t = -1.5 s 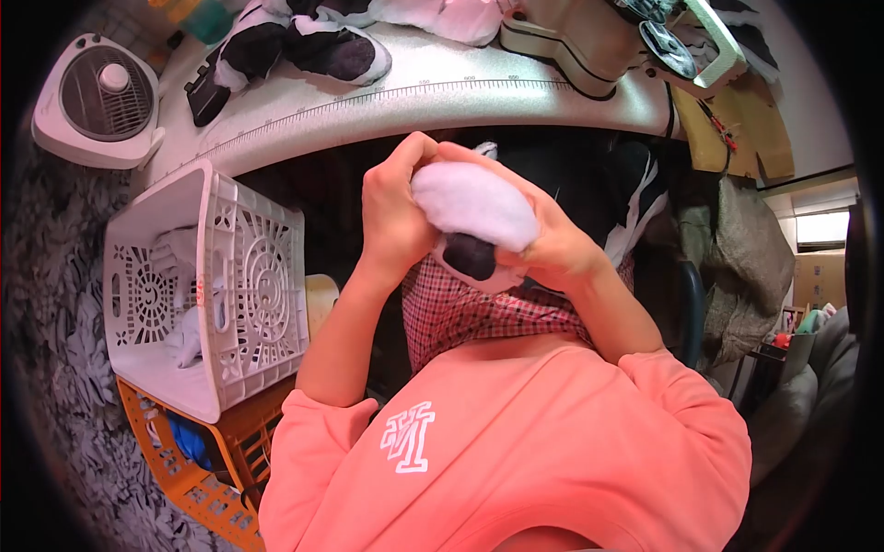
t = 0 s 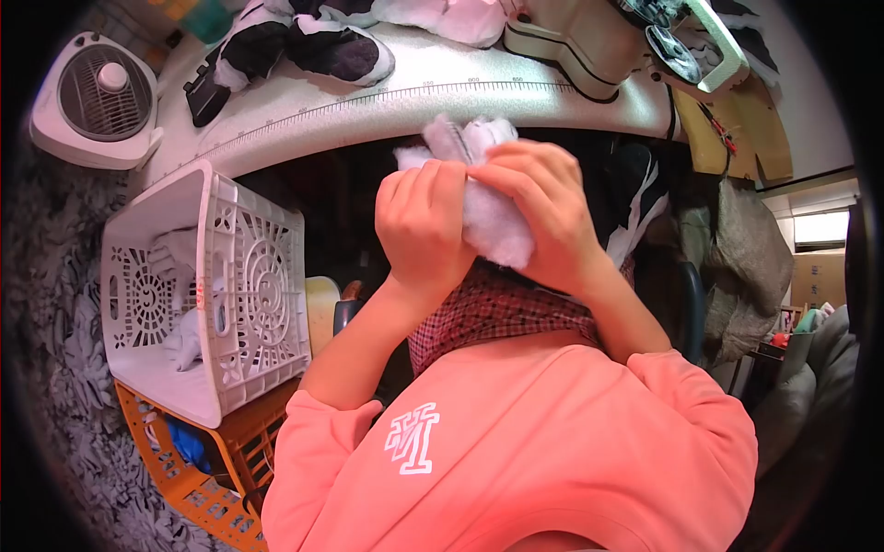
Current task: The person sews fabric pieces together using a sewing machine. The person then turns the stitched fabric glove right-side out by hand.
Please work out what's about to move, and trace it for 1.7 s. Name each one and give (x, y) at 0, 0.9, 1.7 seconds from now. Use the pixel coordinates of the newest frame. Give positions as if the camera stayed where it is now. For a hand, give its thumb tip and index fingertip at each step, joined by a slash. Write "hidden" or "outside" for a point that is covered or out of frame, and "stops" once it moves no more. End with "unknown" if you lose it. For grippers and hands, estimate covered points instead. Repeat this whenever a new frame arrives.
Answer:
white and black padded fabric glove: (477, 193) (502, 187) (489, 226)
left hand: (472, 203)/(465, 182) (480, 195)/(464, 163) (467, 188)/(477, 181)
right hand: (491, 214)/(479, 165) (492, 187)/(522, 111) (511, 231)/(460, 144)

